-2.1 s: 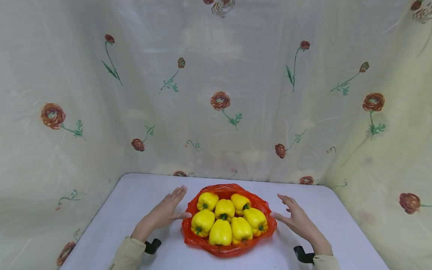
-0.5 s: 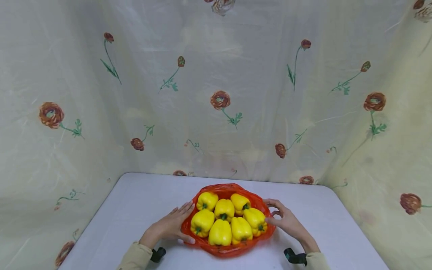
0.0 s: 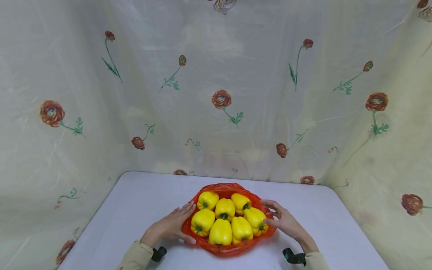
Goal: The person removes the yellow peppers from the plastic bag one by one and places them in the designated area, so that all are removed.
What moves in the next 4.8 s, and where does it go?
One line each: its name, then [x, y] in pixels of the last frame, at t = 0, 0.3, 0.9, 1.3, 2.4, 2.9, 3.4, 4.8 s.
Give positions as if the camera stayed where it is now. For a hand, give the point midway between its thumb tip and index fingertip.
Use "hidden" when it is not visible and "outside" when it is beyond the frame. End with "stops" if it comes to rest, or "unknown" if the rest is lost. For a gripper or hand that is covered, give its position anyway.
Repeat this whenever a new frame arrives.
right hand: [262, 205] [261, 207] [259, 208] [259, 209] [256, 211] stops

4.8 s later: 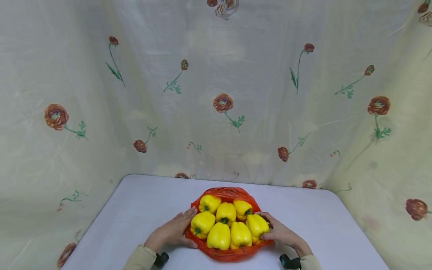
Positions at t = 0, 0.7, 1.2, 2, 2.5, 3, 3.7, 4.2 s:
yellow bell pepper: [258, 227] [258, 227] [259, 226] [262, 220] [264, 219] [267, 216] [272, 214] [278, 214]
right hand: [258, 218] [259, 217] [259, 216] [263, 209] [264, 207] [267, 205] [272, 203] [277, 203]

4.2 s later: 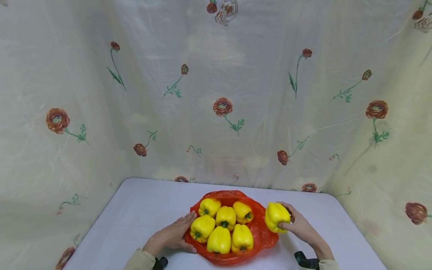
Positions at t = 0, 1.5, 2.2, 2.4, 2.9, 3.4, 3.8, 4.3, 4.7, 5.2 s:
yellow bell pepper: [277, 218] [281, 208] stops
right hand: [277, 206] [281, 200] [282, 203] [282, 203] [281, 202] [283, 201] [286, 202] [288, 200] [291, 199] [288, 197]

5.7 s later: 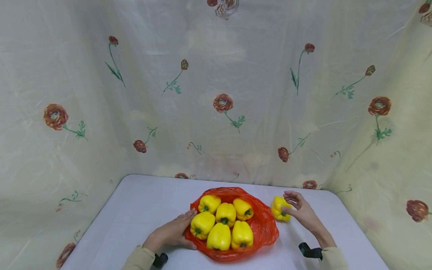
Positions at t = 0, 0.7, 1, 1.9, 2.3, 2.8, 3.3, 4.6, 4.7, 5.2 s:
yellow bell pepper: [242, 235] [242, 235] [242, 235] [242, 235] [242, 235] [241, 235] [241, 235] [245, 229] [245, 229] [248, 227]
right hand: [283, 194] [268, 201] [260, 205] [246, 220] [244, 221] [243, 223] [243, 225] [248, 218] [248, 218] [250, 215]

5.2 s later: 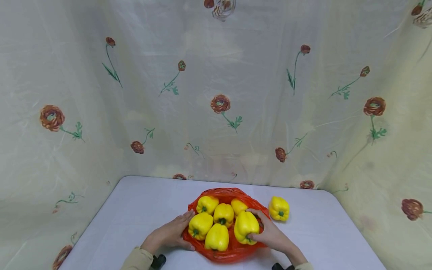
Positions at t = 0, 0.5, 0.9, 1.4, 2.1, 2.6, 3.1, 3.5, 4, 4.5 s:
yellow bell pepper: [246, 227] [259, 219] [271, 214] [282, 212] [293, 210] [299, 213] [303, 217] stops
right hand: [248, 216] [259, 208] [271, 203] [282, 201] [292, 200] [298, 202] [302, 206] stops

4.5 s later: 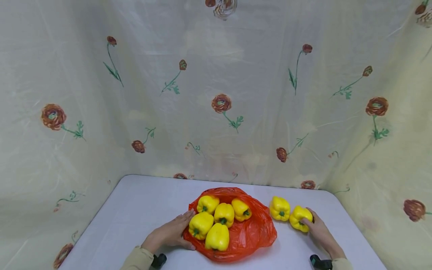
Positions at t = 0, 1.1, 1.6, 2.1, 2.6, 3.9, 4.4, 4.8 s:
right hand: [302, 207] [306, 208] [309, 204] [309, 198] [299, 194] [243, 210] [230, 219] [225, 224]

